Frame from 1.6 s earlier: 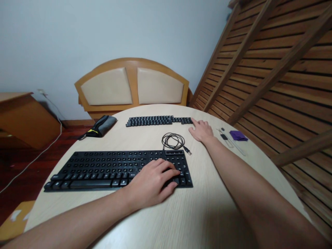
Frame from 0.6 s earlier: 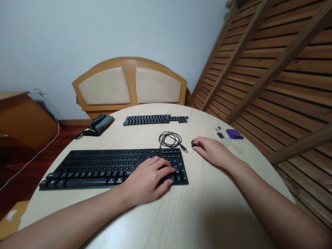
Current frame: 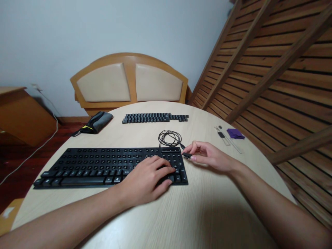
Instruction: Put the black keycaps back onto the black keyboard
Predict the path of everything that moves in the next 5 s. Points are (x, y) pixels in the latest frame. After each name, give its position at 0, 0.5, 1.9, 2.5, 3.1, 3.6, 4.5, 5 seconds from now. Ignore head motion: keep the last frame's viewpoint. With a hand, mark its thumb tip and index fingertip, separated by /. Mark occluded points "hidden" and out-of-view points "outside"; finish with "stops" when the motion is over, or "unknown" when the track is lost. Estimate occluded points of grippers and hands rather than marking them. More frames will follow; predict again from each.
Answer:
black keyboard: (115, 167) (115, 167) (115, 167) (115, 167) (115, 167) (119, 167) (166, 161) (166, 154)
long black keycap: (187, 156) (183, 160) (181, 163) (180, 164) (180, 165) hidden hidden hidden
left hand: (171, 181)/(176, 172) (171, 181)/(175, 173) (171, 181)/(176, 172) (171, 181)/(176, 171) (171, 181)/(176, 172) (172, 185)/(177, 173) (168, 179)/(174, 168) (166, 171)/(172, 158)
right hand: (190, 159)/(194, 158) (186, 164)/(180, 158) (184, 166)/(177, 163) (183, 165)/(176, 163) (182, 164)/(178, 164) (182, 161)/(181, 164) (207, 143)/(204, 142) (191, 143)/(192, 136)

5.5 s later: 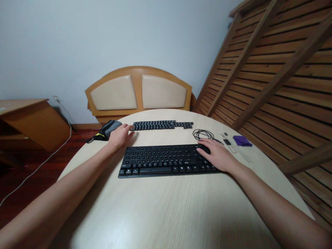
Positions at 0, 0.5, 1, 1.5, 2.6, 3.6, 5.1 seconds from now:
wide black keycap: (131, 129) (132, 130) (131, 139) (127, 158) (128, 161) (128, 161) (128, 164)
left hand: (135, 133)/(134, 130) (132, 132)/(131, 130) (131, 141)/(131, 140) (126, 158)/(125, 160) (125, 160)/(128, 162) (128, 162)/(125, 166) (127, 164)/(126, 166)
right hand: (198, 149)/(197, 143) (202, 145)/(197, 144) (203, 144)/(197, 145) (198, 147)/(193, 145) (185, 161)/(180, 152) (184, 161)/(180, 153) (186, 172)/(181, 152)

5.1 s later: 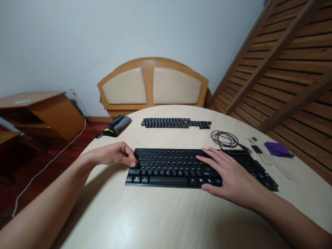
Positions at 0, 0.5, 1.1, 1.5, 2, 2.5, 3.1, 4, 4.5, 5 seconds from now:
small black keycap: (147, 127) (147, 127) (147, 127) (147, 127) (147, 127) (146, 126) (141, 137) (144, 153) (143, 161) (143, 163)
left hand: (135, 166)/(135, 168) (136, 165)/(135, 168) (135, 166)/(134, 167) (136, 165)/(132, 166) (143, 135)/(141, 134) (145, 129)/(146, 124) (139, 135)/(138, 134) (143, 153)/(145, 152) (142, 163)/(142, 161) (142, 164)/(143, 163)

